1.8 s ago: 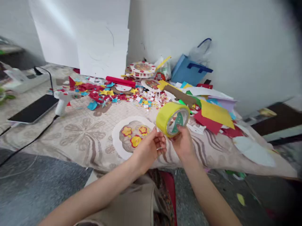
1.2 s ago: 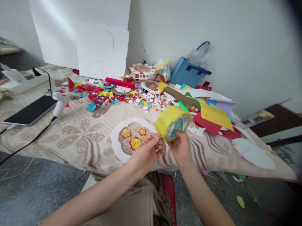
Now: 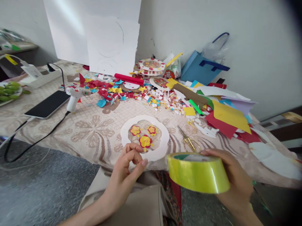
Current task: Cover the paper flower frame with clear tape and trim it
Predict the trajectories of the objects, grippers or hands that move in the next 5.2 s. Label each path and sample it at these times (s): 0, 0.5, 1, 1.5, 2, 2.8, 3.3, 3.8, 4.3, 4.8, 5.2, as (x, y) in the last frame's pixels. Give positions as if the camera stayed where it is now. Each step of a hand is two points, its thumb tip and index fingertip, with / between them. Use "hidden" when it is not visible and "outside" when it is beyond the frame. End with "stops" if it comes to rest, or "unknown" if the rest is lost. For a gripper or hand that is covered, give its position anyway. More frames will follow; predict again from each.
yellowish roll of clear tape: (197, 173) (197, 149) (195, 148) (186, 153) (188, 137) (181, 133) (180, 133) (179, 132) (179, 133) (178, 132) (176, 133)
left hand: (146, 159)/(142, 169) (119, 142)/(114, 150) (117, 147)/(112, 157) (123, 129)/(119, 135) (123, 130)/(119, 136) (128, 129)/(125, 134) stops
right hand: (206, 165)/(206, 152) (204, 148)/(204, 136) (199, 147)/(195, 136) (194, 154)/(188, 139) (196, 138)/(186, 127) (189, 132)/(176, 130) (188, 132)/(176, 132) (185, 132)/(174, 132) (185, 131)/(174, 131) (184, 130)/(174, 132) (183, 132)/(175, 133)

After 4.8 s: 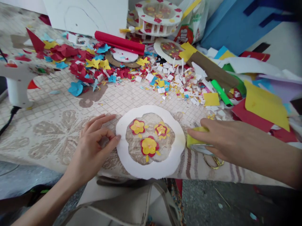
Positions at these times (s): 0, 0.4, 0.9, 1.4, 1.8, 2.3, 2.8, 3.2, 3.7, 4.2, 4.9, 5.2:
yellowish roll of clear tape: (200, 139) (196, 139) (192, 139) (191, 140) (192, 141) (194, 143) (208, 147) (219, 149) (222, 152) (211, 138) (232, 139) (222, 127)
gold-handled scissors: (211, 158) (211, 158) (211, 158) (211, 158) (211, 158) (211, 158) (211, 158) (211, 158) (211, 158) (211, 158) (211, 158) (212, 151)
left hand: (118, 136)/(116, 143) (118, 137)/(115, 144) (114, 137)/(112, 138) (149, 182)/(148, 145) (127, 173)/(120, 141) (196, 182)/(186, 144) (184, 179)/(178, 145) (195, 155)/(200, 132) (198, 142)/(202, 133) (184, 165)/(185, 143) (218, 147)/(217, 125) (210, 132)/(198, 116)
right hand: (210, 138)/(193, 137) (208, 140)/(194, 140) (202, 140)/(192, 141) (199, 139)/(192, 141) (198, 139)/(193, 141) (198, 138)/(187, 133) (208, 152)/(195, 130) (249, 148)/(239, 138) (218, 160)/(219, 137) (223, 149)/(225, 140) (246, 142)/(244, 115) (221, 155)/(223, 146)

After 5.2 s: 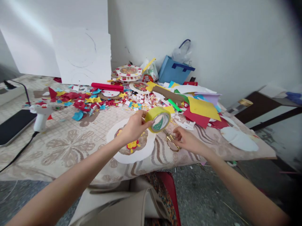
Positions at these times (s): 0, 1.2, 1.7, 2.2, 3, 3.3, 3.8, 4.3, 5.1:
yellowish roll of clear tape: (158, 119) (155, 117) (155, 117) (152, 111) (162, 130) (163, 127) (173, 124) (171, 128) (179, 137)
gold-handled scissors: (171, 140) (162, 141) (162, 138) (166, 135) (177, 141) (164, 129) stops
left hand: (152, 122)/(149, 117) (151, 119)/(147, 117) (151, 119)/(147, 116) (147, 112)/(144, 112) (150, 133)/(150, 133) (151, 128)/(151, 127) (152, 133)/(151, 126) (158, 143)/(157, 149) (118, 159)/(116, 167)
right hand: (174, 139)/(175, 134) (164, 146)/(168, 142) (164, 142)/(167, 141) (166, 138)/(168, 141) (170, 135)/(171, 138) (180, 128)/(180, 132) (176, 126)/(174, 123) (172, 132)/(174, 130) (186, 132)/(180, 126)

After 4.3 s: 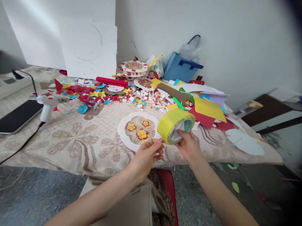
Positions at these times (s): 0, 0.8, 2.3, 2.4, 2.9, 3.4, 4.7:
yellowish roll of clear tape: (176, 126) (184, 135) hidden (173, 125) stops
left hand: (162, 139)/(161, 146) (121, 153)/(119, 161) (126, 134)/(125, 138) stops
right hand: (177, 130)/(179, 128) (191, 131)/(185, 125) unknown

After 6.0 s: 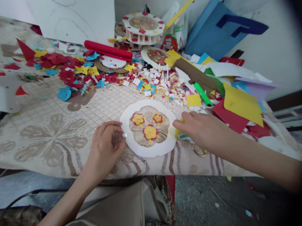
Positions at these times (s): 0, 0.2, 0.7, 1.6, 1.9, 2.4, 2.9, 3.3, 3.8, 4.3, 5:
yellowish roll of clear tape: (184, 132) (183, 132) (181, 131) (184, 134) (186, 134) (178, 138) (173, 133) (172, 132) (183, 129) (185, 128) (193, 135)
gold-handled scissors: (199, 149) (199, 149) (199, 149) (199, 149) (199, 149) (199, 149) (199, 149) (199, 149) (199, 149) (199, 149) (205, 146)
white paper flower frame: (149, 128) (149, 128) (149, 128) (149, 128) (149, 130) (134, 129) (123, 134) (126, 137) stops
left hand: (122, 138)/(122, 134) (135, 141)/(138, 132) (179, 156)/(173, 144) (116, 144)/(111, 136) (125, 134)/(112, 120) (110, 134)/(92, 116) (107, 141)/(95, 121) (156, 159)/(151, 149) (158, 162)/(152, 149) (172, 141)/(176, 117) (186, 139)/(185, 128)
right hand: (194, 129)/(181, 128) (191, 128)/(181, 128) (186, 129)/(180, 128) (189, 126)/(181, 127) (190, 127)/(182, 126) (184, 137)/(175, 129) (176, 140)/(175, 119) (177, 139)/(173, 122) (189, 132)/(178, 114) (191, 134)/(182, 109) (206, 152)/(204, 143)

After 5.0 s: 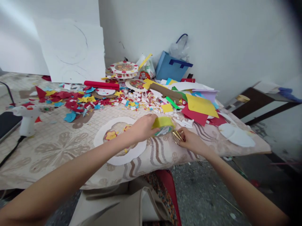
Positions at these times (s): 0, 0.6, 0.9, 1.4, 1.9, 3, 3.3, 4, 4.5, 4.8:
yellowish roll of clear tape: (163, 126) (149, 121) (147, 120) (145, 117) hidden (156, 119) (165, 122) (169, 125) (179, 144) (171, 148)
gold-handled scissors: (177, 135) (167, 157) (159, 149) (152, 143) (153, 138) (177, 132) stops
left hand: (159, 129)/(158, 123) (145, 123)/(140, 121) (143, 123)/(138, 121) (142, 121)/(136, 119) unknown
right hand: (180, 141)/(179, 135) (167, 161)/(169, 153) (157, 155)/(163, 150) (153, 145)/(158, 144) (154, 140)/(157, 140) (176, 126)/(174, 120) (170, 123)/(168, 119) (169, 131)/(170, 128) (185, 142)/(179, 131) (178, 146)/(171, 136)

